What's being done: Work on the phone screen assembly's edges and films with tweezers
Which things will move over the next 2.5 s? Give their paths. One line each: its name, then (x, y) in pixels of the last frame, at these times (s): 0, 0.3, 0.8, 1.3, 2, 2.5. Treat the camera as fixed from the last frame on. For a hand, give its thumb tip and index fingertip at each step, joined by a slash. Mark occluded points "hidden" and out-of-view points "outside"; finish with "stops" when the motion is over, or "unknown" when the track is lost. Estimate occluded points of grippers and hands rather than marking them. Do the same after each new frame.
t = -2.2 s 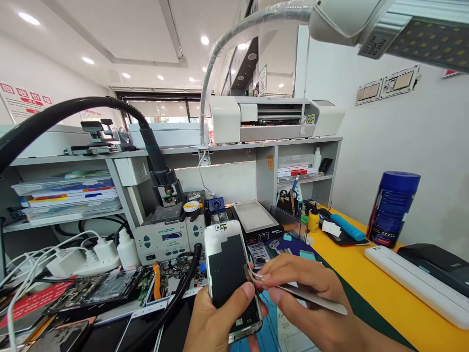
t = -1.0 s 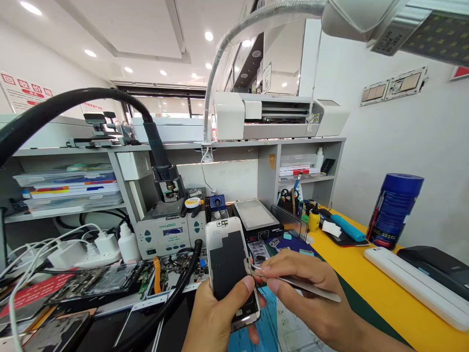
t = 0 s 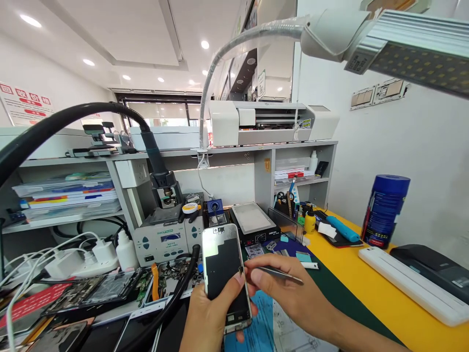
metal tweezers: (275, 273) (273, 278) (272, 278) (277, 286) (274, 290) (274, 299)
left hand: (243, 268)/(250, 282) (251, 273)/(254, 291) (256, 276)/(254, 307) (253, 276)/(252, 294) (250, 275)/(250, 281) (249, 274)/(249, 280)
right hand: (254, 271)/(245, 271) (249, 288)/(244, 283) (251, 285)/(246, 276) (261, 282)/(245, 272) (258, 286)/(245, 272) (258, 291)/(245, 282)

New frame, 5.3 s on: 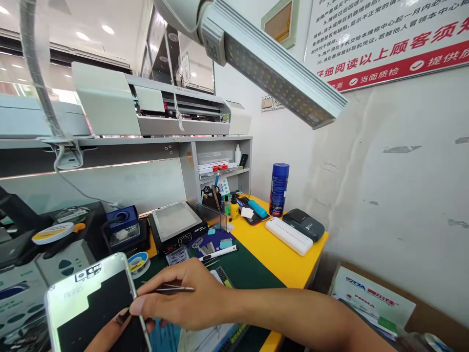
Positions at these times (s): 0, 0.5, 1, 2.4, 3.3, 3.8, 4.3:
phone screen assembly: hidden hidden hidden (108, 343) (107, 346) outside outside
metal tweezers: (167, 290) (236, 258) (246, 284) stops
white power bank: (289, 236) (289, 236) (283, 238) (288, 239) (283, 242) stops
right hand: (126, 318)/(127, 311) (235, 297)/(222, 266) (278, 239)/(277, 229) (279, 234)/(277, 223) (279, 236)/(279, 228) (278, 236)/(278, 227) (247, 266)/(253, 265)

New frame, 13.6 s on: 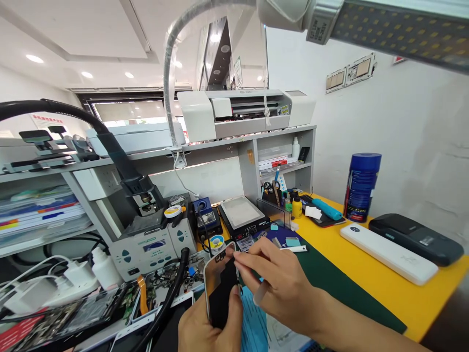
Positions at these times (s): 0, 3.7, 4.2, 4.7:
metal tweezers: hidden (278, 323) (287, 333) (277, 320)
right hand: (246, 269)/(234, 261) (256, 285)/(253, 296) (251, 298)/(248, 301) (251, 285)/(245, 278)

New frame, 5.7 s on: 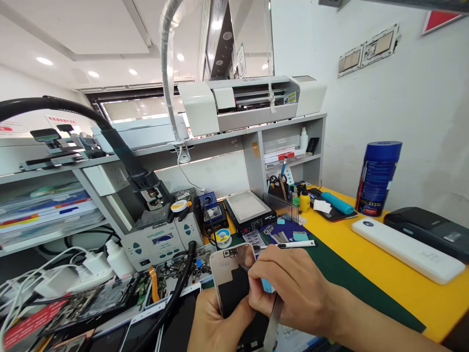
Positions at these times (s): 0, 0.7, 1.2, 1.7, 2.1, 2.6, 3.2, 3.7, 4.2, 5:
phone screen assembly: (240, 298) (240, 297) (232, 289) (226, 288) (224, 287) (237, 294) (241, 301) (241, 304) (241, 305) (241, 292)
metal tweezers: (273, 321) (283, 326) (291, 333) hidden hidden hidden hidden hidden hidden hidden
left hand: (262, 292)/(248, 319) (260, 296)/(255, 320) (254, 289)/(257, 286) (248, 289)/(250, 279) (250, 292)/(246, 268) (254, 289)/(255, 292) (247, 284)/(251, 290) (239, 274)/(242, 282) (240, 279)/(249, 289) (244, 279)/(254, 293)
right hand: (258, 275)/(255, 281) (262, 286)/(257, 292) (259, 293)/(251, 284) (256, 305)/(241, 272) (253, 287)/(243, 278) (250, 262)/(251, 267) (252, 261)/(248, 267) (254, 267)/(247, 258) (249, 258)/(249, 266) (255, 264)/(253, 270)

